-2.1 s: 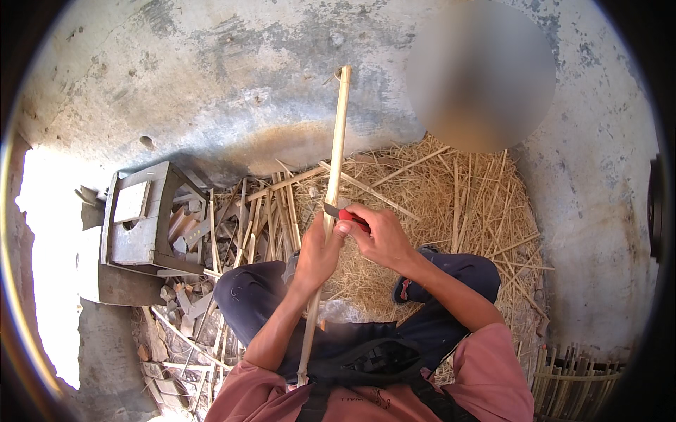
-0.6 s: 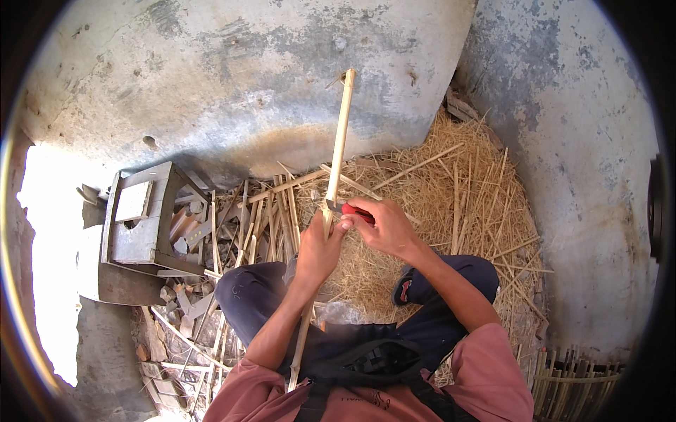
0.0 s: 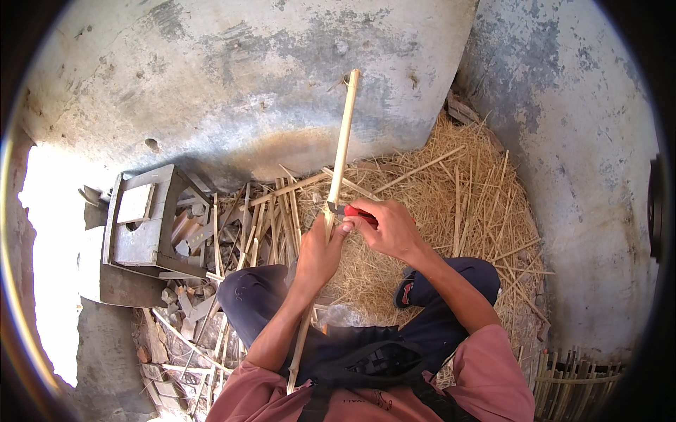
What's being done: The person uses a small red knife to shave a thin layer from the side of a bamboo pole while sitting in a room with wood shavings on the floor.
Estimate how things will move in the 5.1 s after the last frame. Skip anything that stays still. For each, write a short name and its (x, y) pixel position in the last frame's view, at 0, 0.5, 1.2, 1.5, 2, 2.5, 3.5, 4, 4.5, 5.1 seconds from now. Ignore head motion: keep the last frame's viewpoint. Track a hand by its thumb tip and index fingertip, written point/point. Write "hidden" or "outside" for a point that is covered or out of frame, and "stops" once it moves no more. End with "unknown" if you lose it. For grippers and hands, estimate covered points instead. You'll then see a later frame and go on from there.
long pale bamboo strip: (328, 217) (338, 221) (368, 259) (363, 251) (370, 241) (361, 233) (341, 215) stops
small red utility knife: (357, 213) (367, 183) (449, 137) (456, 161) (460, 162) (425, 179) (366, 223) (362, 227) (366, 223) (372, 218)
left hand: (350, 224)/(336, 223) (353, 228)/(340, 235) (382, 273)/(364, 269) (375, 261)/(358, 260) (365, 233)/(364, 264) (345, 223)/(354, 254) (361, 233)/(341, 221) (357, 233)/(342, 223) (352, 225)/(342, 228) (350, 222)/(344, 224)
right hand: (347, 222)/(352, 210) (359, 193)/(363, 188) (440, 137)/(437, 136) (448, 161)/(451, 169) (453, 142)/(446, 140) (416, 169)/(409, 170) (357, 233)/(361, 225) (355, 234)/(358, 227) (350, 228)/(354, 222) (352, 224)/(356, 215)

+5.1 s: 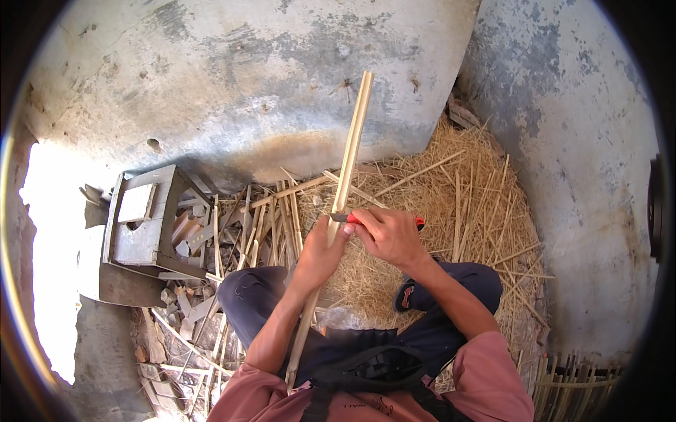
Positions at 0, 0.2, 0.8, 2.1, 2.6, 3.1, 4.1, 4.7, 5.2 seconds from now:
right hand: (351, 226)/(356, 217) (354, 219)/(359, 210) (355, 230)/(359, 220) (355, 220)/(359, 211) (354, 223)/(360, 214) (353, 224)/(360, 213) (365, 227)/(366, 224) (355, 225)/(360, 222) (350, 222)/(352, 215)

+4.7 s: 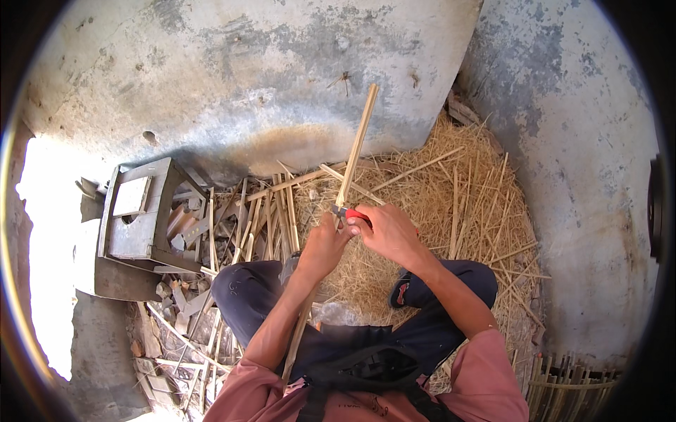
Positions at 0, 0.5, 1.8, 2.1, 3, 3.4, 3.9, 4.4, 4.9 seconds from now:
small red utility knife: (360, 216) (355, 212) (368, 222) (374, 202) (370, 206) (369, 202) (364, 209) (357, 211) (357, 212)
left hand: (354, 229)/(334, 229) (348, 213)/(343, 222) (338, 210)/(349, 226) (338, 223)/(339, 224) (340, 225)/(345, 223) (343, 215)/(343, 211) (349, 217)/(343, 212) (358, 222)/(336, 211) (357, 219)/(338, 221)
right hand: (351, 221)/(356, 218) (346, 218)/(348, 210) (360, 198)/(362, 220) (347, 211)/(356, 198) (350, 209)/(351, 201) (356, 202)/(359, 193) (352, 209)/(355, 204) (350, 215)/(353, 209) (345, 211)/(354, 210)

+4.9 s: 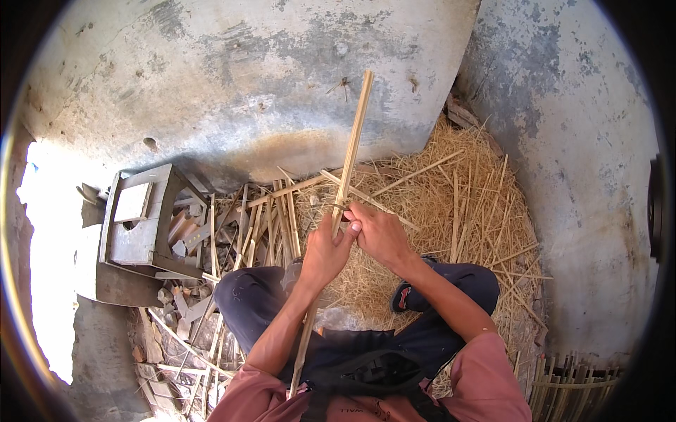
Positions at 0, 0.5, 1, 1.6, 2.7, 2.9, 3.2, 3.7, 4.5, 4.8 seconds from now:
long pale bamboo strip: (338, 208) (337, 206) (335, 205) (338, 206) (374, 201) (382, 198) (394, 198) (383, 196) (331, 175) (311, 171)
small red utility knife: (358, 217) (357, 218) (354, 218) (369, 203) (404, 192) (412, 190) (422, 192) (411, 189) (450, 164) (396, 196)
left hand: (358, 224)/(340, 226) (356, 225)/(336, 223) (351, 222)/(331, 226) (337, 214)/(345, 225) (359, 217)/(355, 208) (372, 211)/(368, 206) (373, 197)/(373, 199) (368, 202)/(371, 201) (325, 184)/(325, 174) (298, 177)/(303, 172)
right hand: (346, 217)/(355, 216) (345, 217)/(352, 216) (343, 210)/(345, 220) (354, 203)/(354, 211) (381, 176)/(376, 173) (386, 174)/(383, 170) (400, 178)/(395, 174) (386, 175)/(384, 170) (430, 164)/(437, 153) (376, 210)/(377, 190)

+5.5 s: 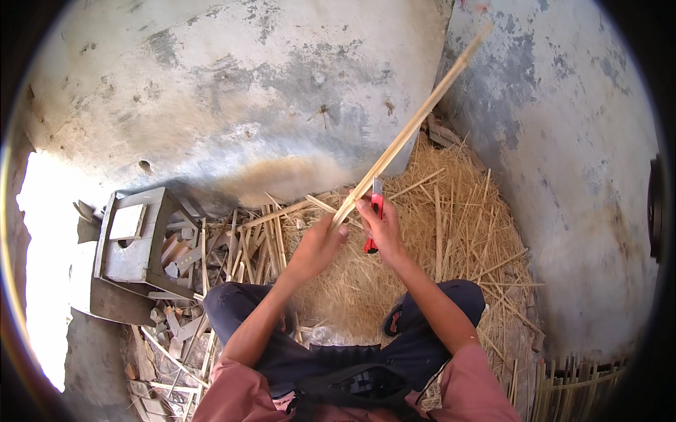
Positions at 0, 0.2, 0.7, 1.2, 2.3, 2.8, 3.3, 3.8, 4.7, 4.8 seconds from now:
long pale bamboo strip: (368, 181) (369, 189) (349, 192) (340, 199) (335, 195) (337, 212) (344, 218) (331, 218) (323, 215) (323, 214)
small red utility knife: (375, 214) (385, 203) (374, 211) (374, 215) (379, 208) (402, 187) (380, 201) (367, 211) (353, 234) (353, 235)
left hand: (346, 230)/(340, 226) (339, 223)/(344, 228) (333, 231)/(339, 238) (326, 237)/(329, 246) (323, 232)/(321, 242) (325, 248)/(322, 256) (340, 247)/(332, 234) (355, 245)/(334, 222) (351, 244)/(327, 212) (351, 244)/(331, 209)
right hand: (360, 201)/(353, 202) (369, 198)/(366, 195) (364, 215)/(370, 203) (357, 217)/(359, 214) (360, 208)/(358, 204) (387, 183)/(390, 175) (353, 203)/(355, 195) (352, 219)/(357, 199) (344, 241)/(345, 225) (344, 240)/(344, 227)

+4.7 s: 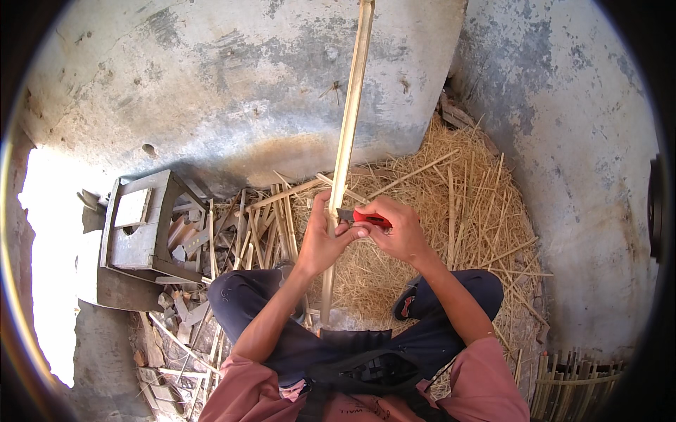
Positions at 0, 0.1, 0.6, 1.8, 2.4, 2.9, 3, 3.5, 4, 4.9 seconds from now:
long pale bamboo strip: (337, 197) (337, 197) (338, 199) (342, 195) (370, 215) (341, 197) stops
small red utility knife: (370, 218) (370, 219) (375, 220) (380, 209) (468, 137) (381, 208) (379, 214) stops
left hand: (367, 229)/(342, 194) (368, 229)/(346, 191) (366, 227)/(356, 199) (370, 214)/(361, 203) (382, 247)/(365, 229) (370, 232)/(336, 198) (372, 230)/(336, 195) (369, 228)/(339, 194) (363, 225)/(340, 197) (365, 221)/(346, 206)
right hand: (360, 225)/(361, 209) (360, 225)/(360, 210) (361, 227)/(361, 213) (365, 209)/(367, 193) (458, 132)/(462, 127) (373, 215)/(374, 199) (366, 224)/(366, 206) (363, 228)/(359, 211) (364, 224)/(359, 209) (362, 222)/(361, 202)

